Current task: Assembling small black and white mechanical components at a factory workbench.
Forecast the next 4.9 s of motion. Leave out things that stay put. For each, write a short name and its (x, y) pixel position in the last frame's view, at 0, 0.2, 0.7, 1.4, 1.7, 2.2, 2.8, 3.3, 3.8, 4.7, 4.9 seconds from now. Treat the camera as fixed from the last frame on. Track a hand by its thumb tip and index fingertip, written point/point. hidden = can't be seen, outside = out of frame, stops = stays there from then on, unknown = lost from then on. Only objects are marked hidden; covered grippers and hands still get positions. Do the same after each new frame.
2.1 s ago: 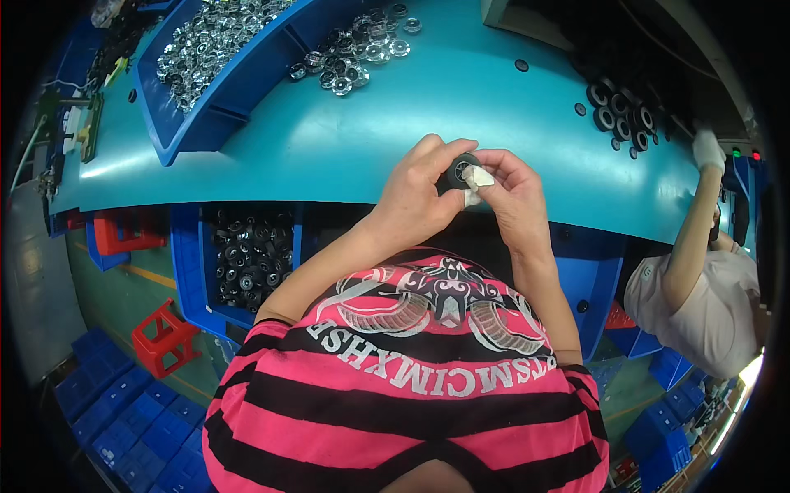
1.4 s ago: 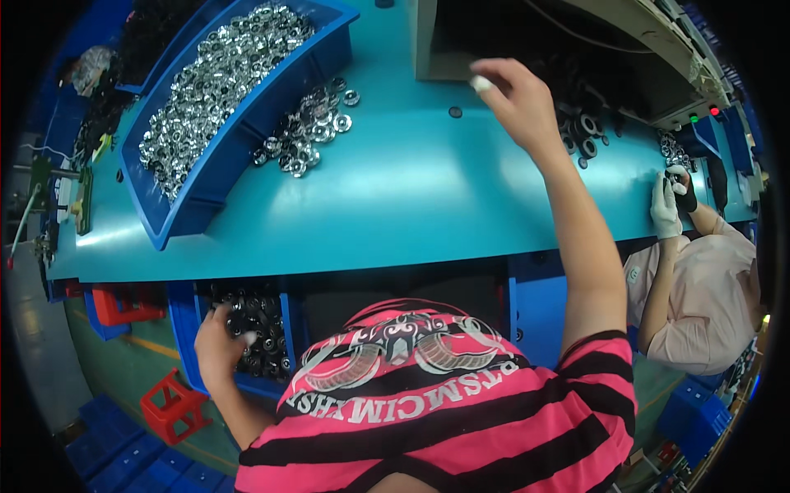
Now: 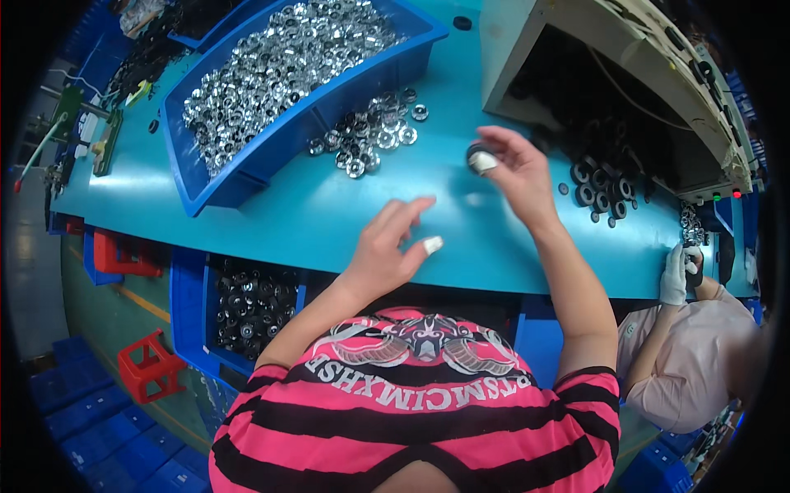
black rubber tire: (478, 157) (425, 216) (407, 227) (418, 228) (432, 236) (438, 241) (435, 237) (438, 242) (445, 241) stops
chrome wheel hub: hidden hidden (422, 110) (453, 218) (456, 232) (448, 243) (434, 243) (439, 246) (444, 244) stops
left hand: (430, 241)/(431, 209) (438, 233)/(434, 191) (423, 247)/(412, 210) (430, 250)/(422, 205) (438, 261)/(437, 217) (442, 264)/(446, 222) (439, 250)/(441, 218) (444, 253)/(446, 222) (446, 249)/(454, 223) stops
right hand: (479, 162)/(478, 133) (428, 214)/(421, 179) (428, 119)/(417, 94) (447, 235)/(449, 203) (454, 251)/(457, 219) (450, 257)/(451, 233) (448, 262)/(453, 227) (452, 260)/(451, 236) (454, 259)/(456, 230) stops

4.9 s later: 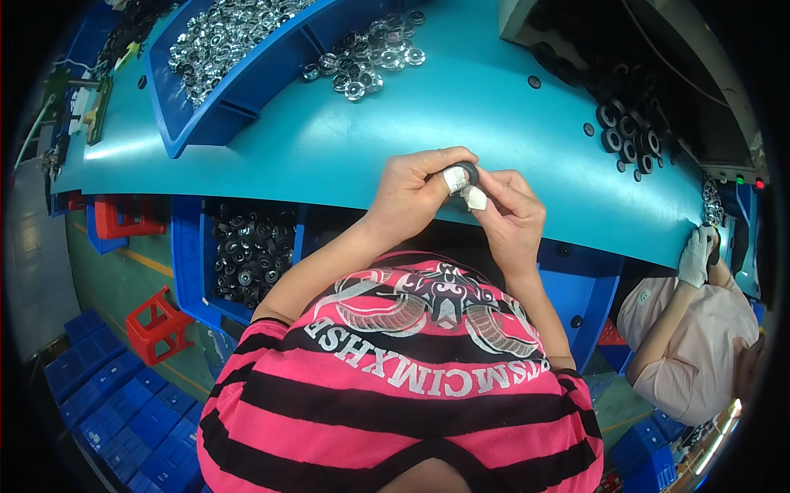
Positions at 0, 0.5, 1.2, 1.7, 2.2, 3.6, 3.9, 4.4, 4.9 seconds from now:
chrome wheel hub: (463, 179) (468, 165) (466, 169) (463, 171) (462, 163) (465, 179) (462, 182) (468, 175) (466, 174)
left hand: (460, 176)/(474, 154) (466, 189)/(475, 140) (464, 185)/(479, 141) (467, 180)/(475, 147) (467, 185)/(472, 144) (460, 194)/(462, 160) (459, 192)/(467, 156) (476, 206)/(475, 154) (459, 195)/(471, 154)
right hand: (472, 197)/(474, 168) (475, 182)/(475, 155) (470, 175)/(475, 161) (482, 174)/(473, 152) (479, 169)/(471, 149) (473, 191)/(469, 160) (471, 192)/(477, 158) (491, 177)/(486, 154) (484, 182)/(481, 151)

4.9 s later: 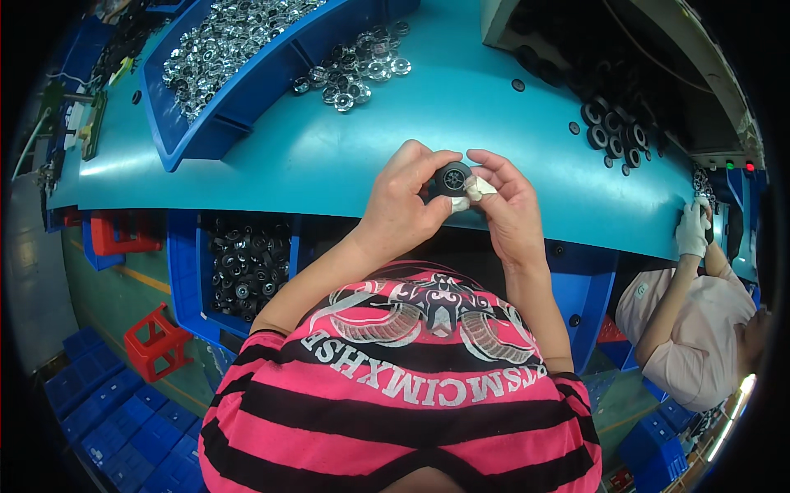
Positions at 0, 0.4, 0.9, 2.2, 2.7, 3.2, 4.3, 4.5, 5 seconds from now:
left hand: (449, 199)/(458, 158) (464, 205)/(461, 159) (451, 196)/(451, 160) (466, 210)/(461, 168) (466, 214)/(470, 161) (461, 219)/(462, 170) (442, 199)/(447, 159) (442, 199)/(448, 159) (446, 180)/(453, 163)
right hand: (472, 186)/(469, 156) (475, 181)/(471, 158) (464, 197)/(469, 171) (471, 194)/(475, 179) (485, 186)/(474, 163) (472, 192)/(464, 157) (456, 201)/(456, 170) (465, 198)/(454, 172) (464, 195)/(455, 181)

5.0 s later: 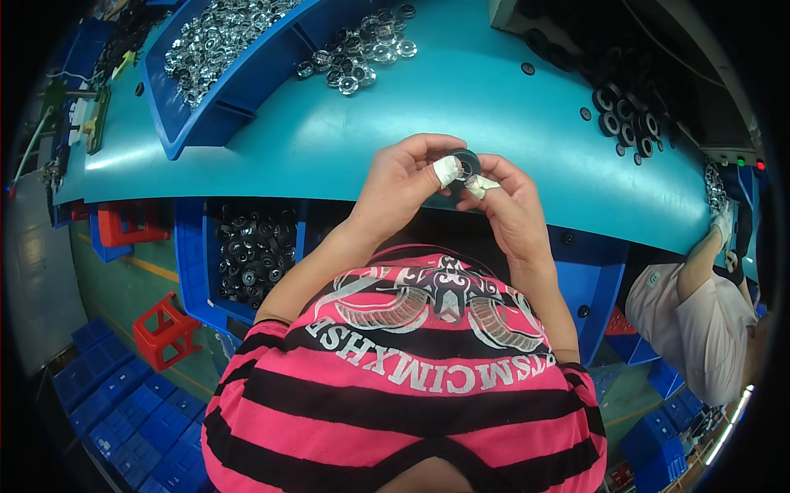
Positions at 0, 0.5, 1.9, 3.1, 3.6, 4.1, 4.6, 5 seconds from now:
black rubber tire: (462, 168) (463, 169) (463, 158) (462, 169) (466, 189) (490, 166) (492, 159) (496, 165)
chrome wheel hub: (460, 168) (463, 168) hidden (475, 159) (477, 175) (481, 165) (486, 156) (489, 148)
left hand: (455, 164)/(462, 147) (451, 153)/(467, 150) (460, 166)/(469, 138) (457, 173)/(466, 148) (457, 189)/(468, 167) (474, 185)/(485, 145) (478, 176)/(490, 140) (474, 177)/(495, 148)
right hand: (472, 180)/(463, 166) (474, 178)/(463, 166) (475, 174)/(481, 145) (473, 191)/(488, 171) (472, 203)/(482, 166) (489, 178)/(496, 153) (490, 171)/(501, 141) (485, 170)/(504, 147)

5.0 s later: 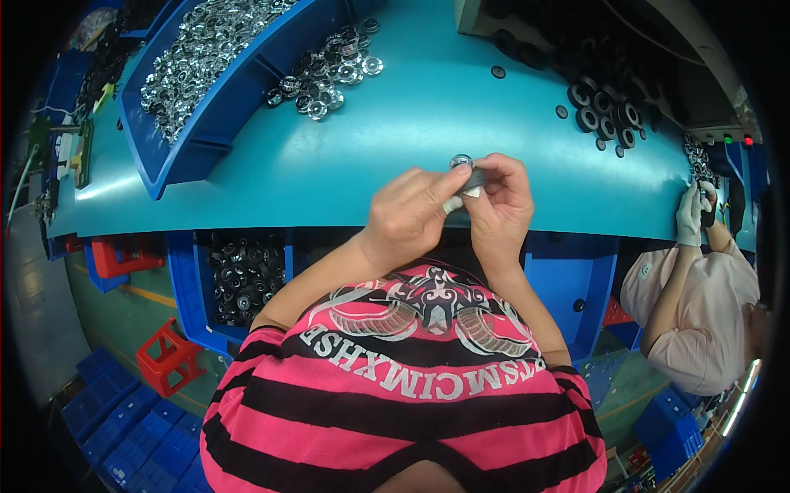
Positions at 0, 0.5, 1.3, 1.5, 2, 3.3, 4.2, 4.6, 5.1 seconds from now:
black rubber tire: (470, 180) (478, 174) (469, 164) (471, 166) (467, 177) hidden hidden hidden hidden
chrome wheel hub: (462, 164) (471, 158) (475, 168) (477, 170) (479, 176) hidden (506, 109) stops
left hand: (449, 194)/(466, 165) (458, 191)/(470, 163) (454, 177)/(456, 148) (454, 180)/(457, 148) (452, 179)/(462, 153) (419, 173)/(429, 148) (434, 187)/(449, 166) (439, 192)/(455, 175) (441, 197)/(457, 182)
right hand: (459, 186)/(477, 160) (481, 181)/(470, 148) (468, 179)/(454, 146) (474, 176)/(469, 143) (496, 183)/(482, 154) (500, 165)/(487, 146) (529, 80)/(528, 58) (483, 34)/(465, 25) outside

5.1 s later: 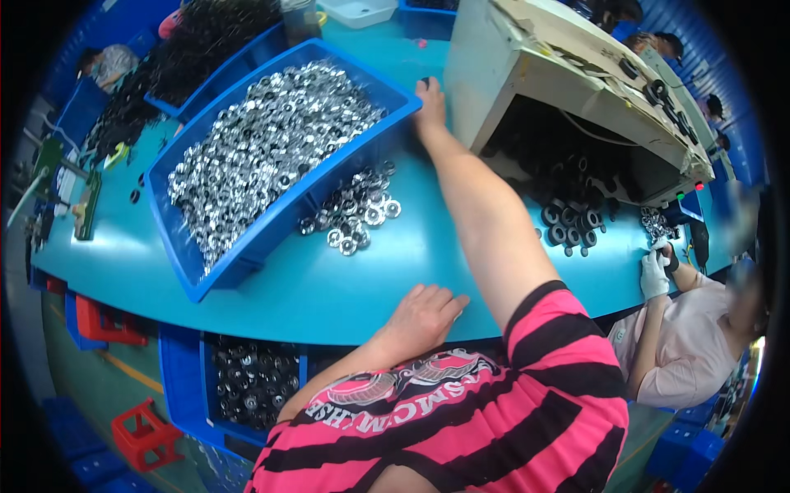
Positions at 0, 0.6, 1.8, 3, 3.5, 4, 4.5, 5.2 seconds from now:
chrome wheel hub: (493, 237) (493, 237) (493, 237) (485, 259) (466, 290) (473, 299) (494, 244) (516, 176)
black rubber tire: (425, 83) hidden (424, 226) (423, 288) (429, 290) (439, 293) (441, 273) (421, 159)
left hand: (449, 315)/(462, 303) (452, 316)/(462, 307) (409, 265)/(419, 245) (438, 305)/(413, 256) (409, 290)/(436, 271) (441, 314)/(427, 264) (430, 303)/(412, 257) (408, 300)/(408, 271)
right hand: (412, 97)/(419, 87) (416, 132)/(417, 120) (427, 244)/(435, 190) (482, 272)/(484, 249) (463, 308)/(465, 278) (461, 311)/(451, 284) (456, 279)/(447, 271) (495, 170)/(496, 162)

